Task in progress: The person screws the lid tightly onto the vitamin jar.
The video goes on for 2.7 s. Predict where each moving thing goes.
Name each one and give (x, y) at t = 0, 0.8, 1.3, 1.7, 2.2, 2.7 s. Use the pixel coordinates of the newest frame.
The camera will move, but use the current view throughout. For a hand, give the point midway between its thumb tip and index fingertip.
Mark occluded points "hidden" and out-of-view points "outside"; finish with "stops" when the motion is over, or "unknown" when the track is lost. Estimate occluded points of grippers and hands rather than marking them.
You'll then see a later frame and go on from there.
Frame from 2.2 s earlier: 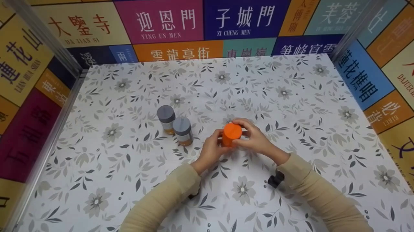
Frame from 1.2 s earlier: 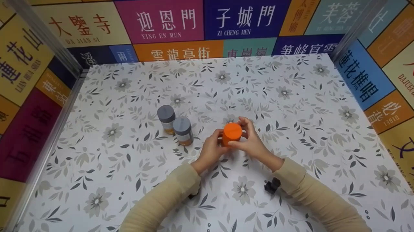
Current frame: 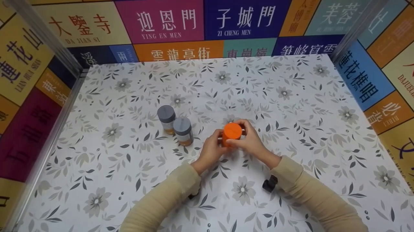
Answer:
orange jar lid: (233, 131) (233, 131) (233, 130) (232, 130) (232, 127) (215, 115)
orange vitamin jar: (228, 140) (229, 141) (229, 141) (228, 141) (229, 138) (213, 126)
left hand: (232, 137) (233, 137) (234, 136) (234, 138) (225, 140) (196, 151)
right hand: (234, 129) (234, 129) (235, 128) (234, 129) (234, 128) (218, 115)

